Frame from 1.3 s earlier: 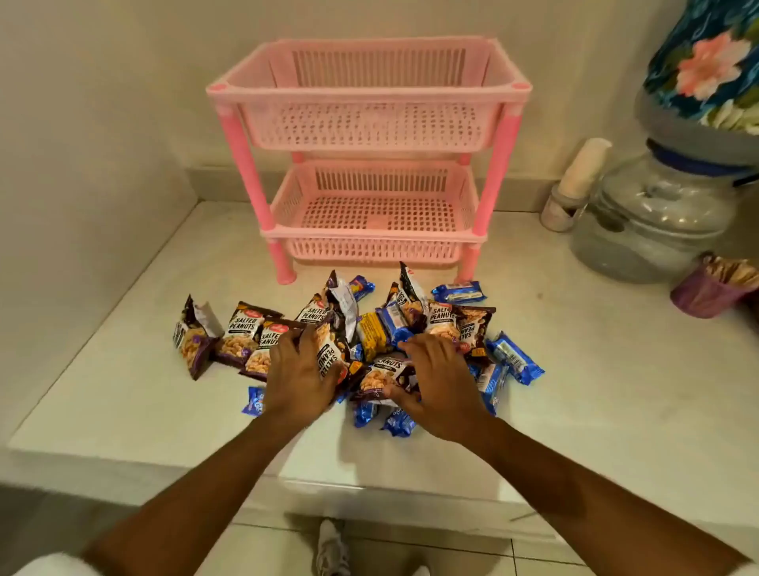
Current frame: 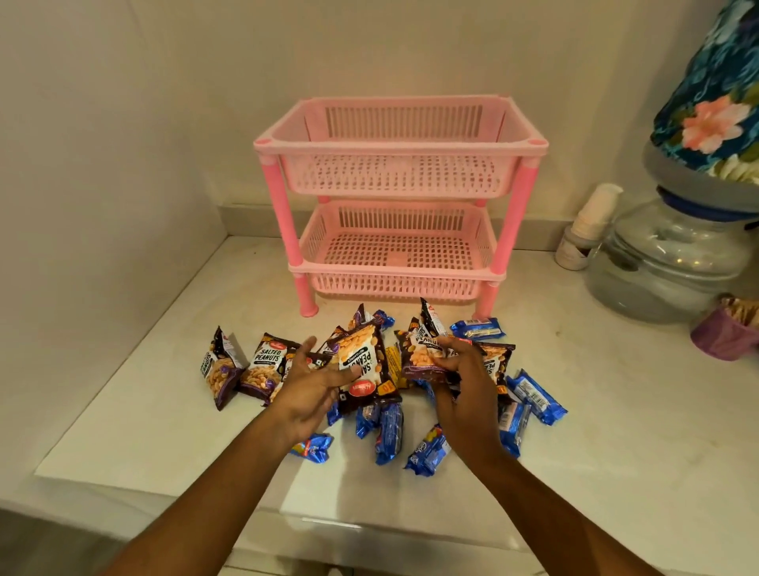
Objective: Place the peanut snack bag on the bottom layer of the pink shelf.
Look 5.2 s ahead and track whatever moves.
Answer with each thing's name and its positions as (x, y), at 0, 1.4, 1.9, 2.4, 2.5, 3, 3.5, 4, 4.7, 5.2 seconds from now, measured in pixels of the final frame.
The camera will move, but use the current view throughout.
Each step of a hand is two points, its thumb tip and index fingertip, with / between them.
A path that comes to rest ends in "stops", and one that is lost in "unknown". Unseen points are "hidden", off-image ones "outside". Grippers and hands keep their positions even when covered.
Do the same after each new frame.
salted peanuts bag: (359, 360) (337, 294) (341, 239) (350, 251) (349, 255) (352, 266) (348, 266) (337, 262) stops
salted peanuts bag: (427, 354) (380, 304) (394, 249) (389, 252) (385, 259) (384, 265) (374, 266) stops
blue biscuit pack: (366, 416) (366, 416) (366, 416) (366, 416) (366, 416) (366, 416) (366, 416) (366, 416) (379, 401) (375, 393)
left hand: (358, 376)/(328, 340) (345, 302)/(350, 293) (340, 219)/(354, 230) (356, 241)/(333, 230) (348, 249)/(325, 229) (352, 266)/(359, 242) (343, 268)/(355, 244) (358, 251)/(366, 249) (381, 400)/(371, 384) (387, 396)/(367, 375)
right hand: (435, 378)/(435, 351) (373, 317)/(401, 293) (394, 230)/(397, 237) (392, 246)/(400, 221) (396, 256)/(382, 244) (382, 272)/(381, 255) (373, 271)/(371, 257) (387, 257)/(394, 245) (381, 418)/(397, 390) (380, 427)/(396, 387)

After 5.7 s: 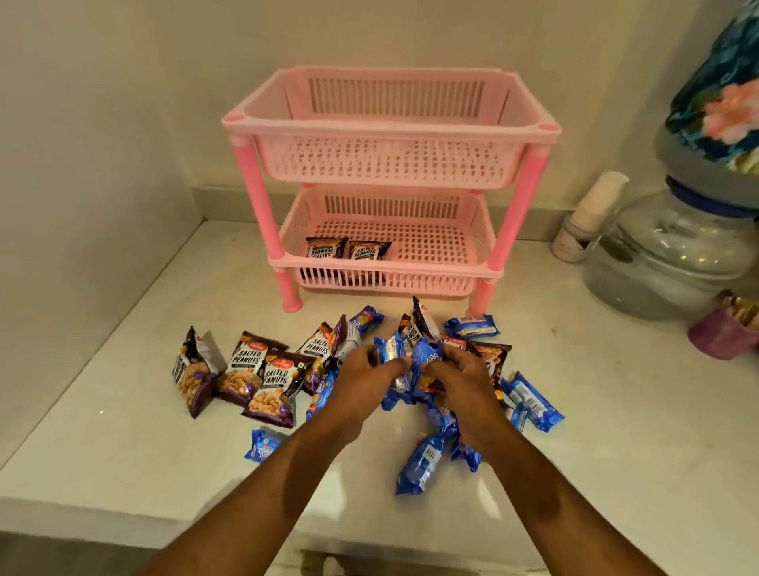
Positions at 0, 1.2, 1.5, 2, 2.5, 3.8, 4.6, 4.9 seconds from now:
blue biscuit pack: (393, 366) (405, 279) (398, 278) (401, 264) (390, 258) stops
blue biscuit pack: (423, 363) (423, 264) (419, 264) (419, 263) (413, 257) stops
salted peanuts bag: (345, 338) (345, 338) (345, 338) (345, 338) (345, 338) (366, 317) (412, 253) (387, 247)
salted peanuts bag: (423, 319) (423, 319) (423, 319) (423, 319) (423, 319) (425, 310) (452, 248) (432, 240)
left hand: (407, 359)/(403, 355) (407, 252)/(398, 238) (395, 255)/(397, 244) (393, 257)/(399, 252) (391, 246)/(395, 241) (368, 321)/(361, 291) (390, 250)/(376, 229) (395, 231)/(380, 235)
right hand: (423, 366)/(422, 349) (409, 258)/(425, 254) (419, 261)/(432, 253) (426, 262)/(435, 254) (433, 251)/(435, 242) (425, 321)/(449, 305) (419, 275)/(433, 250) (426, 247)/(429, 243)

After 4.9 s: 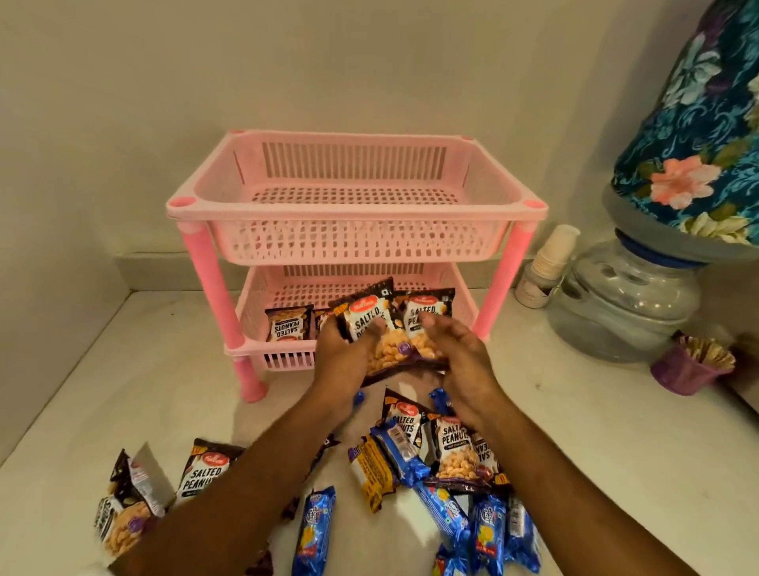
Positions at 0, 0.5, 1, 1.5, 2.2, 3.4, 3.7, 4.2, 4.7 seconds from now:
salted peanuts bag: (374, 329) (356, 296) (349, 299) (371, 298) (403, 289) (410, 286) stops
salted peanuts bag: (426, 321) (422, 303) (419, 321) stops
yellow snack pack: (372, 470) (372, 470) (372, 470) (372, 470) (372, 470) (372, 470) (372, 470) (374, 467) (367, 434)
blue biscuit pack: (401, 451) (401, 451) (401, 451) (401, 451) (401, 451) (401, 451) (401, 451) (383, 453) (400, 429)
left hand: (386, 315)/(362, 313) (361, 274)/(343, 271) (354, 279)/(339, 279) (376, 275)/(367, 280) (343, 313)/(340, 309) (355, 368)/(363, 360) (385, 453)/(376, 427) (384, 499)/(372, 454) (388, 442)/(372, 407)
right hand: (420, 329)/(420, 320) (419, 297)/(443, 273) (426, 327)/(428, 306) (372, 297)/(374, 298) (415, 293)/(419, 280) (429, 323)/(421, 318) (425, 419)/(418, 404) (397, 491)/(380, 444) (407, 429)/(410, 423)

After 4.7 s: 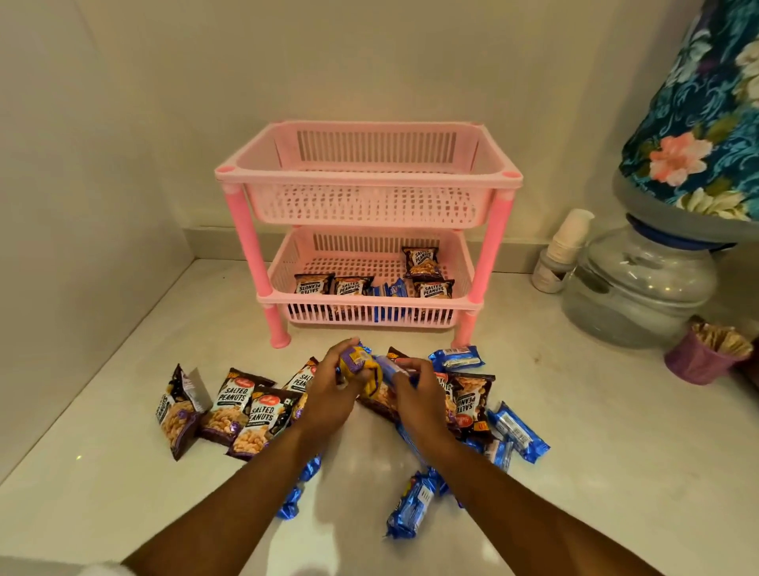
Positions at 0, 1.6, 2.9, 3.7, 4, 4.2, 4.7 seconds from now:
yellow snack pack: (358, 366) hidden (379, 262) stops
blue biscuit pack: (389, 369) hidden (393, 262) stops
salted peanuts bag: (385, 392) (385, 392) (385, 392) (385, 392) (385, 392) (398, 382) (401, 377)

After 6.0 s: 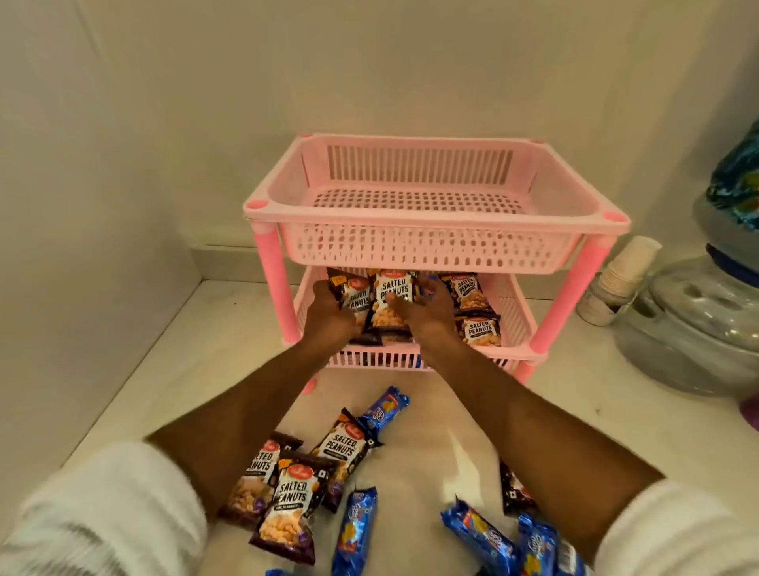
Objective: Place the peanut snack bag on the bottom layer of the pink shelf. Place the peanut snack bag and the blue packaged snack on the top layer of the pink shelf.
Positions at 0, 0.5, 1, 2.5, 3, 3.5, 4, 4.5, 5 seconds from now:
salted peanuts bag: (355, 303) (359, 298) (362, 295) (343, 289) stops
salted peanuts bag: (393, 299) (383, 297) (376, 295) (383, 290) stops
salted peanuts bag: (343, 450) (343, 450) (343, 450) (343, 450) (348, 452) (363, 444) (361, 420) (357, 306) (329, 145)
blue biscuit pack: (384, 410) (384, 410) (384, 410) (382, 417) (387, 400) (405, 426) (417, 423) (412, 294) (382, 144)

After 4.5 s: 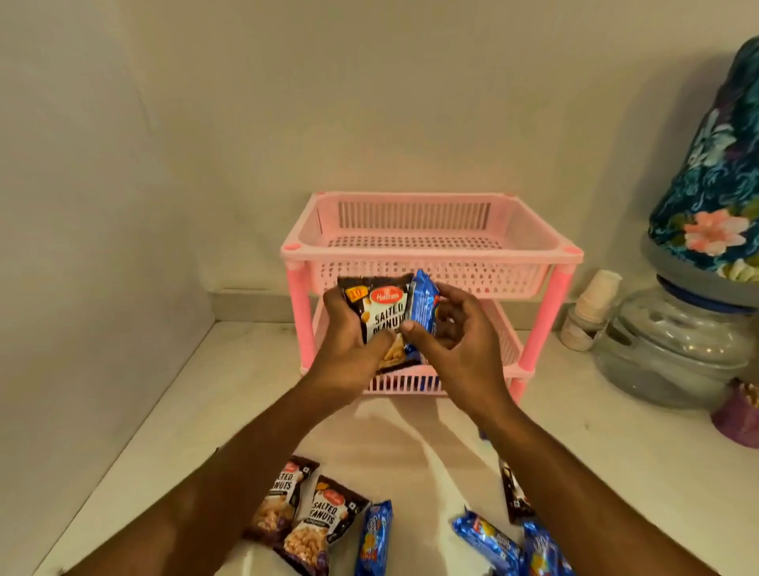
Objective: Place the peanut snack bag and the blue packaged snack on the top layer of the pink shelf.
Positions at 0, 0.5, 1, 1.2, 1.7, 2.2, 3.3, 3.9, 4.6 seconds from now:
salted peanuts bag: (382, 318) (353, 203) (349, 266) (349, 263) (349, 262) hidden (345, 271) stops
blue biscuit pack: (421, 311) (391, 201) (394, 266) (390, 272) stops
salted peanuts bag: (279, 496) (279, 496) (279, 496) (279, 496) (279, 496) (279, 496) (283, 482) (312, 405) (424, 177)
blue biscuit pack: (375, 538) (375, 538) (375, 538) (375, 538) (375, 538) (375, 538) (378, 534) (393, 407) (476, 189)
left hand: (388, 327)/(364, 282) (353, 202)/(357, 162) (352, 253)/(349, 248) (351, 252)/(359, 238) (349, 251)/(354, 236) (357, 269)/(365, 239) (289, 475)/(291, 444) (321, 386)/(322, 347) (424, 194)/(426, 135)
right hand: (404, 322)/(432, 288) (370, 207)/(394, 197) (384, 254)/(400, 261) (378, 259)/(393, 260) (372, 255)/(395, 256) (373, 232)/(386, 228) (351, 530)/(385, 489) (375, 400)/(407, 369) (461, 180)/(485, 174)

